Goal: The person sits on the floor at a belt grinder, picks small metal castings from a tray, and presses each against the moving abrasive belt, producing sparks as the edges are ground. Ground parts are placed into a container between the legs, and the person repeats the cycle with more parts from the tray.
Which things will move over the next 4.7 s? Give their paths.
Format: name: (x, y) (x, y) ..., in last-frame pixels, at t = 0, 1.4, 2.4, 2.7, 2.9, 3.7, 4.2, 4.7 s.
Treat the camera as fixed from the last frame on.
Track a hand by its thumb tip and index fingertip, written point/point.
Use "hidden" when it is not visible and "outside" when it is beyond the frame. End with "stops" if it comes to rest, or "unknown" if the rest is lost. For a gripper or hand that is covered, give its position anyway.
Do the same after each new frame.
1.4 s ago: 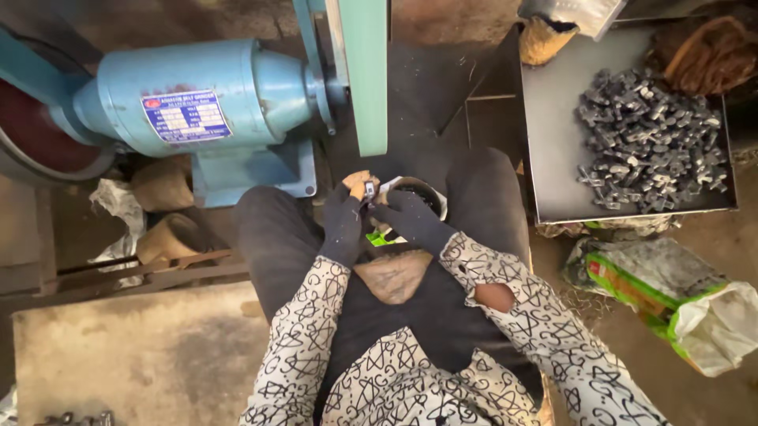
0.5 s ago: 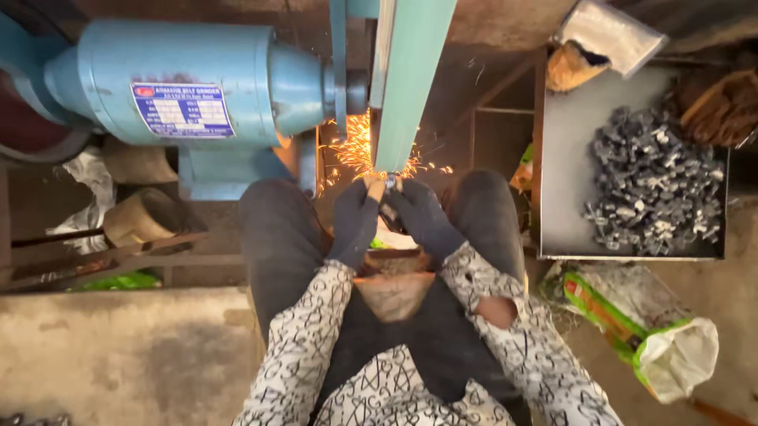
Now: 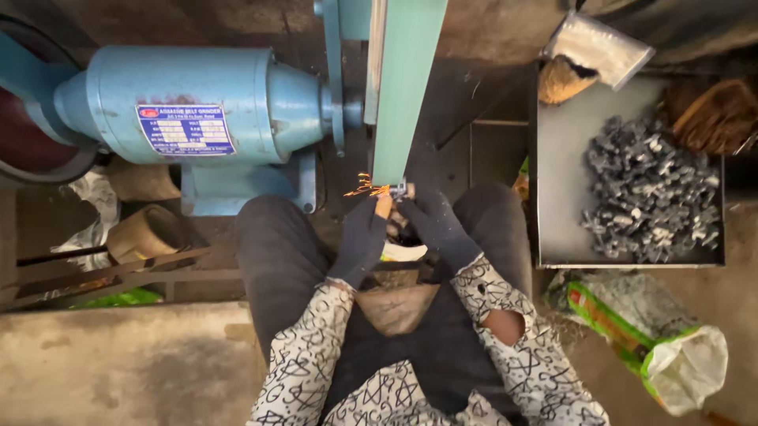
small metal casting: (398, 189) (404, 191) (404, 187) (411, 177) hidden hidden hidden hidden
small metal casting: hidden hidden hidden hidden hidden (402, 206) (386, 191) (387, 193)
left hand: (385, 200)/(385, 198) (394, 193)/(392, 190) (388, 194)/(391, 191) (385, 199)/(384, 200) (410, 235)/(401, 221) (376, 188)/(390, 192) (372, 195)/(381, 190) (376, 198)/(381, 197)
right hand: (396, 202)/(393, 208) (413, 200)/(408, 196) (405, 190)/(401, 190) (411, 188)/(402, 189) (502, 154)/(512, 141) (415, 211)/(415, 200) (381, 211)/(377, 213) (383, 208)/(381, 214)

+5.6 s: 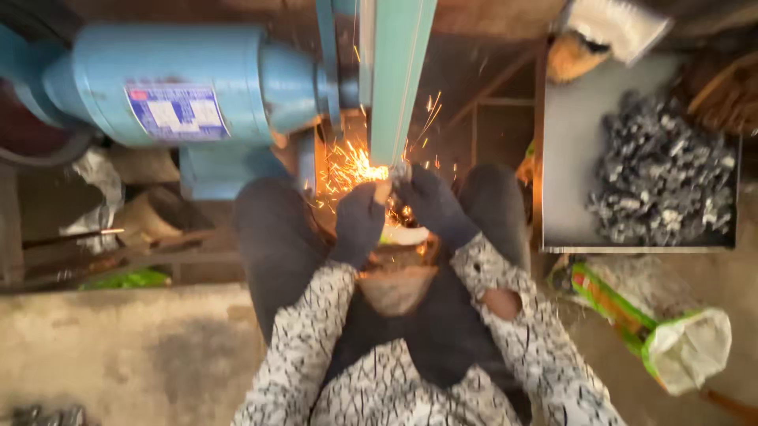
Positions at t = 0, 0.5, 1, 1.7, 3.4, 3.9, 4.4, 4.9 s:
small metal casting: hidden hidden hidden hidden (465, 169) (377, 196) (385, 178) (397, 174)
left hand: (379, 193)/(378, 183) (382, 186)/(389, 177) (388, 185)/(389, 188) (386, 189)/(382, 175) (403, 185)/(416, 182) (367, 178)/(384, 175) (376, 181)/(383, 179) (383, 183)/(386, 179)
right hand: (397, 181)/(400, 180) (398, 192)/(389, 196) (413, 180)/(410, 186) (405, 192)/(399, 193) (475, 173)/(476, 161) (376, 214)/(376, 220) (384, 193)/(386, 204) (398, 187)/(390, 185)

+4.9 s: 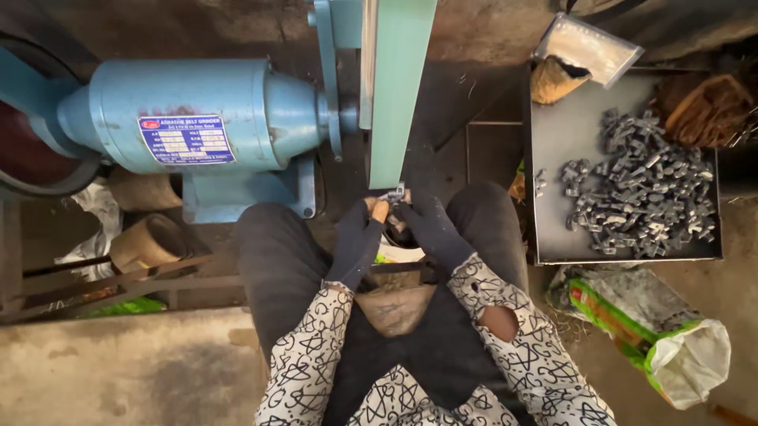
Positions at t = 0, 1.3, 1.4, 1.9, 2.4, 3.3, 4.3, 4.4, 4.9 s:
small metal casting: (540, 182) (540, 182) (540, 182) (540, 182) (540, 182) (544, 181) (383, 198) (383, 194) (386, 201)
left hand: (381, 202)/(384, 199) (386, 203)/(387, 197) (390, 201)/(390, 195) (381, 211)/(378, 200) (387, 203)/(391, 204) (419, 246)/(409, 238) (369, 203)/(373, 192) (375, 204)/(383, 198) (375, 207)/(381, 202)
right hand: (396, 206)/(387, 205) (410, 204)/(403, 202) (410, 202)/(403, 200) (400, 217)/(398, 212) (404, 194)/(399, 196) (541, 181)/(549, 174) (385, 215)/(378, 221) (385, 211)/(384, 212) (384, 218)/(384, 220)

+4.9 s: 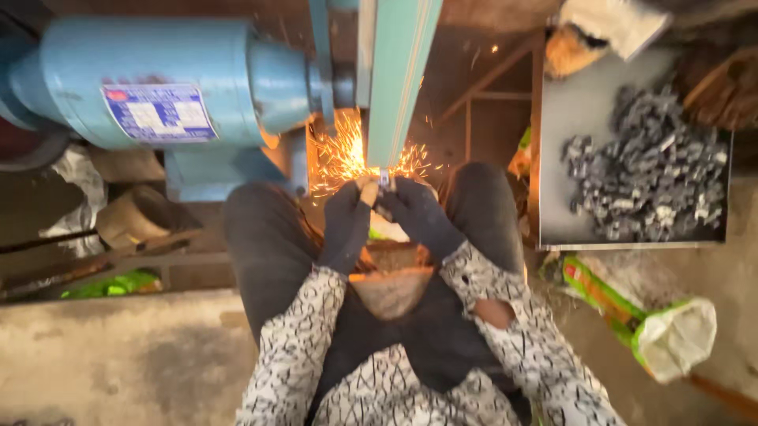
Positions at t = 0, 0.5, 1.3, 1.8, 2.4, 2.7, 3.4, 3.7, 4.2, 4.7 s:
small metal casting: (385, 179) (394, 173) (384, 174) (401, 173) (398, 185) (392, 170) hidden hidden hidden hidden
small metal casting: hidden hidden hidden hidden hidden hidden hidden hidden (368, 194) (383, 178)
left hand: (373, 185)/(379, 179) (378, 193)/(376, 197) (373, 179)/(379, 175) (389, 179)/(388, 174) (379, 191)/(377, 175) (380, 175)/(379, 177) (412, 236)/(408, 229) (415, 224)/(411, 215) (356, 185)/(367, 180) (371, 183)/(374, 179)
right hand: (381, 197)/(381, 199) (396, 187)/(389, 184) (394, 180)/(393, 185) (410, 181)/(404, 178) (400, 193)/(393, 195) (393, 173)/(391, 181) (548, 137)/(579, 120) (544, 140)/(544, 129) (371, 214)/(369, 219) (381, 193)/(381, 193)

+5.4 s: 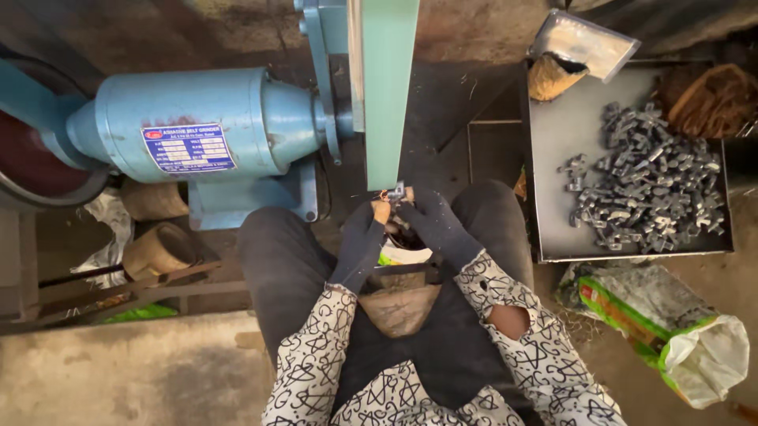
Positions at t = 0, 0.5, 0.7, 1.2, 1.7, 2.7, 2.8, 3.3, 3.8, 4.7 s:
small metal casting: (396, 193) (396, 201) (390, 206) (389, 197) (388, 207) (403, 199) (401, 205) (397, 196) (402, 190) hidden
left hand: (384, 206)/(389, 206) (387, 210)/(388, 201) (384, 214)/(386, 200) (381, 201)/(385, 199) (383, 212)/(389, 202) (393, 207)/(396, 201) (389, 210)/(395, 204) (379, 208)/(378, 196) (390, 201)/(394, 199) (422, 238)/(420, 232)
right hand: (395, 207)/(390, 209) (404, 216)/(398, 200) (393, 223)/(388, 214) (387, 211)/(388, 210) (391, 221)/(384, 216) (417, 206)/(414, 195) (412, 212)/(408, 200) (400, 200)/(396, 210) (414, 187)/(409, 188) (548, 135)/(546, 133)

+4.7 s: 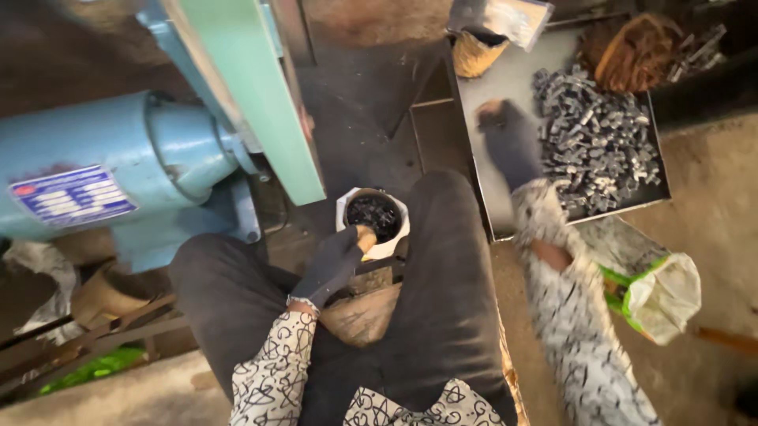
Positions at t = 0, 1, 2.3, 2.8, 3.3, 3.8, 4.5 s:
small metal casting: hidden (324, 203) (330, 207) (323, 197) (339, 197) (338, 210) (340, 184)
left hand: (371, 239)/(370, 232) (312, 214)/(318, 206) (326, 218)/(323, 203) (314, 204)/(324, 206) (330, 201)/(328, 202) (323, 222)/(318, 206) (328, 205)/(332, 208)
right hand: (479, 113)/(477, 111) (327, 218)/(329, 221) (341, 217)/(340, 207) (334, 203)/(333, 205) (353, 203)/(346, 200) (340, 218)/(339, 220) (338, 189)/(337, 190)

